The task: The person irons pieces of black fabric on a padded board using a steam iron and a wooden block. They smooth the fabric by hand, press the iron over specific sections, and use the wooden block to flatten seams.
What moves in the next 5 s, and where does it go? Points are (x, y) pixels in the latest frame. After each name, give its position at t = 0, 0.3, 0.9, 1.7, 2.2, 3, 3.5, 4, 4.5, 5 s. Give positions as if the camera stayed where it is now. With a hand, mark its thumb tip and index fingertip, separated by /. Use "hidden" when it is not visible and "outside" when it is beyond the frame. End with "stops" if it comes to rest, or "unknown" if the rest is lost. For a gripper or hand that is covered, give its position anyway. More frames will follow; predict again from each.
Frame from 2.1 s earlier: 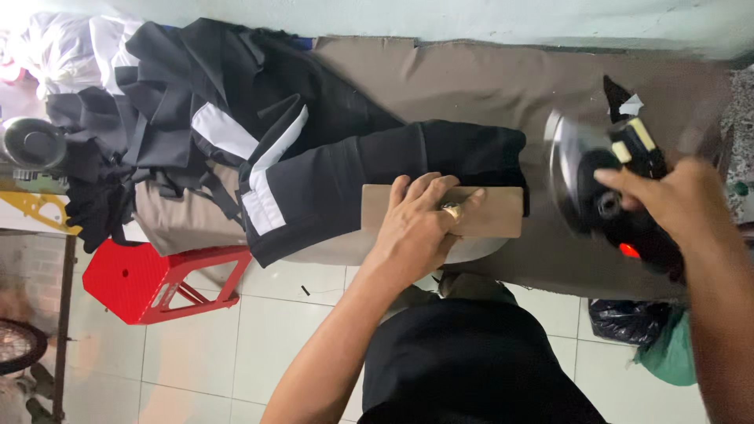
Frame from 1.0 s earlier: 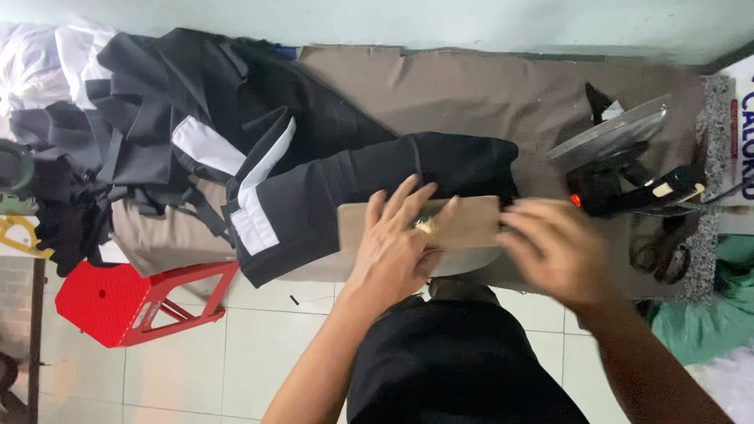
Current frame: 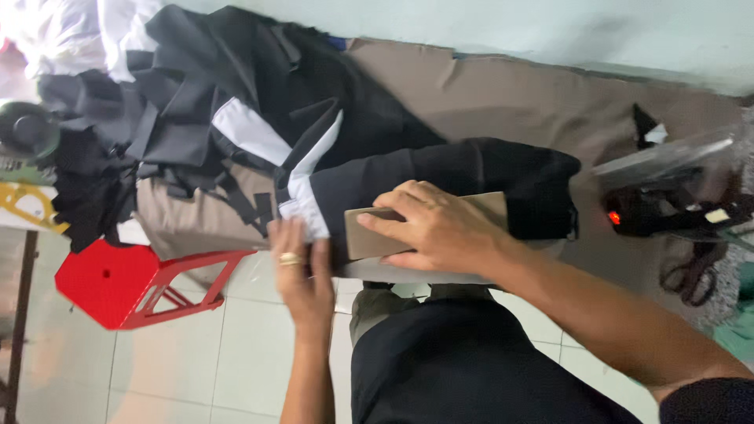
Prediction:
steam iron: (669, 191) (669, 191) (669, 191) (669, 191) (669, 191) (669, 191) (669, 191) (669, 191) (679, 158) (420, 182)
wooden block: (424, 226) (444, 216) (574, 205) (590, 240) stops
black garment with white pocket lining: (353, 165) (351, 165) (356, 172) (327, 175) (332, 170) (327, 159) (316, 160) (317, 173) (312, 179) (312, 179)
left hand: (322, 243)/(301, 220) (281, 226)/(270, 222) (269, 218)/(270, 233) (238, 247)/(245, 259) (347, 205)/(337, 166) (312, 173)/(308, 149) (362, 205)/(343, 164) (274, 264)/(274, 249) (489, 284)/(475, 232) (498, 293)/(488, 257)
right hand: (384, 258)/(367, 222) (397, 231)/(400, 183) (576, 207)/(595, 189) (427, 294)/(453, 231) (430, 207)/(447, 148) (412, 188)/(429, 130) (410, 243)/(414, 179) (699, 244)/outside (684, 125)/(705, 173) (351, 174)/(414, 145)

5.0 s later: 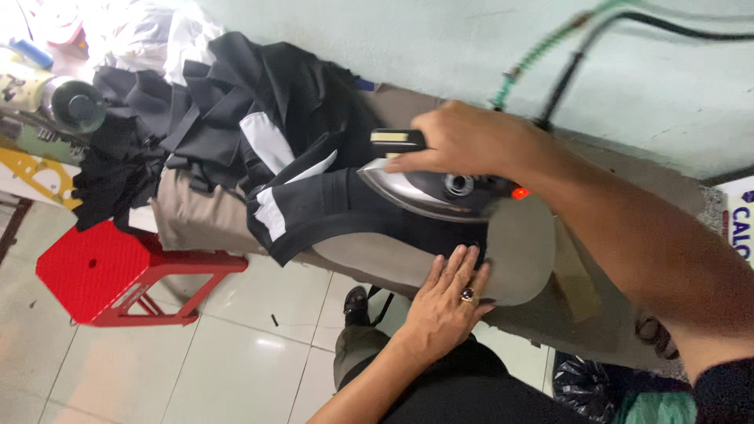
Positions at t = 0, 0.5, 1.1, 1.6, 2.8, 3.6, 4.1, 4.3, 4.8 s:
steam iron: (442, 183) (441, 190) (495, 208) (538, 239) (443, 237) (424, 230) (414, 224) (413, 225) (392, 224)
black garment with white pocket lining: (336, 177) (336, 177) (336, 177) (336, 177) (331, 178) (328, 180) (325, 173) stops
left hand: (493, 304)/(487, 267) (489, 295)/(476, 264) (482, 298)/(475, 266) (477, 293)/(469, 268) (266, 234)/(289, 219) (262, 247)/(309, 256) (326, 181)/(334, 166) (331, 185)/(337, 167) (270, 186)/(318, 178)
right hand: (386, 169)/(439, 156) (386, 185)/(433, 162) (452, 193)/(491, 186) (511, 220)/(548, 215) (405, 214)/(454, 209) (391, 221)/(439, 208) (374, 216)/(425, 208) (374, 217)/(427, 210) (355, 225)/(400, 205)

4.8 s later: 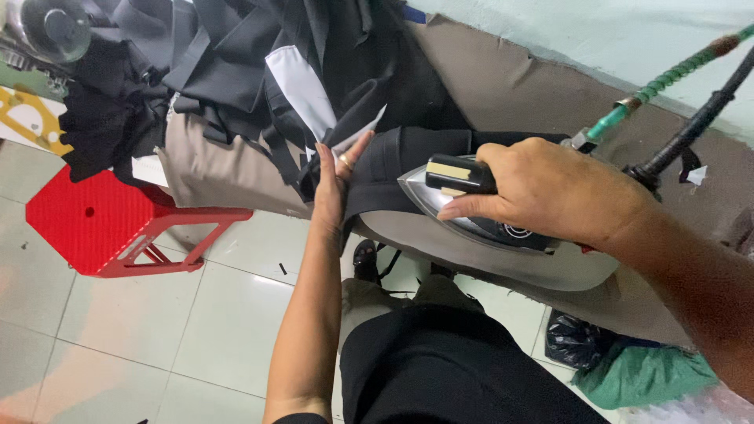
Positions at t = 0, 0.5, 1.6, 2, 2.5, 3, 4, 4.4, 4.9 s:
steam iron: (485, 210) (468, 208) (441, 206) (426, 200) (411, 196) (451, 206) (499, 225) (476, 209) (529, 230)
black garment with white pocket lining: (383, 132) (371, 132) (376, 122) (379, 113) stops
left hand: (319, 147)/(372, 137) (315, 222)/(368, 215) (323, 222)/(370, 227) (328, 264)/(361, 275) (276, 237)/(316, 237) (277, 172)/(318, 166) (363, 141)/(398, 126) (352, 137)/(398, 128) (359, 131)/(396, 126)
right hand: (446, 210)/(492, 185) (413, 217)/(466, 187) (374, 222)/(422, 177) (349, 226)/(401, 182) (331, 206)/(384, 176) (372, 195)/(426, 175) (454, 213)/(512, 199) (407, 202)/(460, 173) (473, 212)/(523, 207)

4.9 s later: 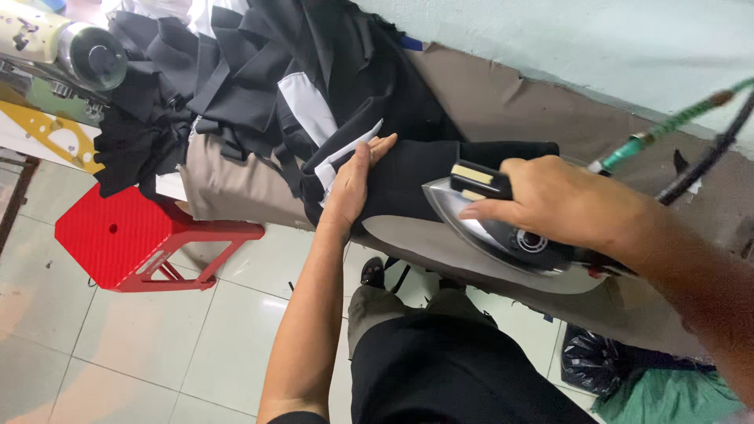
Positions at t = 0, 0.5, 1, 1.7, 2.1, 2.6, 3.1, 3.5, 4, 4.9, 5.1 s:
steam iron: (512, 224) (554, 244) (492, 194) (513, 196) (545, 222) (627, 262) (704, 177) (700, 189) stops
wooden block: hidden hidden hidden (644, 270) (644, 270) (644, 270) (644, 270) (638, 242) (454, 177) (497, 146) (523, 157)
left hand: (360, 142)/(395, 139) (385, 158)/(392, 139) (384, 153)/(385, 126) (371, 163)/(387, 133) (365, 167)/(386, 142) (300, 216)/(310, 192) (372, 358)/(365, 350) (341, 270)/(341, 264) (326, 145)/(352, 108) (380, 143)/(393, 116) (385, 144)/(397, 120)
right hand: (463, 210)/(511, 207) (515, 217)/(567, 228) (432, 151)/(488, 166) (450, 182)/(500, 175) (509, 193)/(553, 200) (602, 251)/(626, 238) (709, 178)/(720, 192) (601, 264)/(629, 231) (449, 211)/(445, 171) (473, 164)/(489, 127) (500, 175)/(516, 137)

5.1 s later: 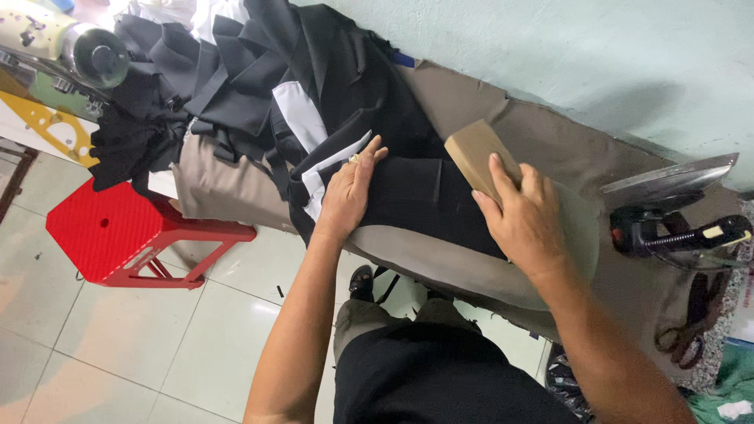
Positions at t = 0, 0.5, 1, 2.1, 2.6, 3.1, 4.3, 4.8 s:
wooden block: (495, 174) (459, 225) (602, 257) (710, 301) stops
black garment with white pocket lining: (377, 141) (377, 141) (377, 141) (542, 124) (496, 135) (524, 43) (488, 143) (489, 149)
left hand: (368, 156)/(381, 133) (361, 156)/(383, 138) (304, 264)/(329, 275) (621, 292)/(624, 289) (385, 197)/(382, 172) outside (420, 208)/(418, 173) (410, 214)/(387, 178)
right hand: (476, 191)/(493, 156) (450, 247)/(439, 216) (593, 282)/(611, 251) (627, 238)/(649, 238) (674, 188)/(656, 166) outside (608, 215)/(597, 225) (616, 218)/(618, 227)

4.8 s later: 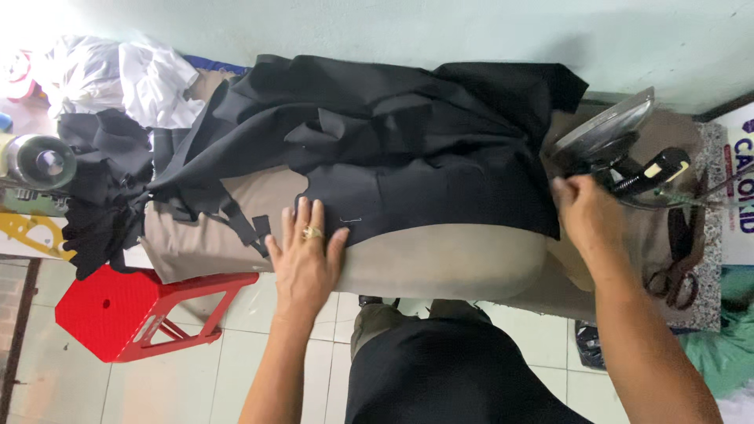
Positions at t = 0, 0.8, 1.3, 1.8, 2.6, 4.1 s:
black garment with white pocket lining: (406, 147) (393, 151) (372, 153) (362, 153) (385, 149) (377, 136)
left hand: (343, 230)/(314, 201) (332, 214)/(321, 183) (305, 171)/(303, 176) (276, 180)/(257, 169) (343, 237)/(321, 209) (359, 237)/(348, 200)
right hand: (557, 178)/(565, 186) (457, 200)/(458, 160) (424, 198)/(415, 160) (392, 212)/(379, 178) (489, 193)/(493, 155) (440, 163)/(439, 124)

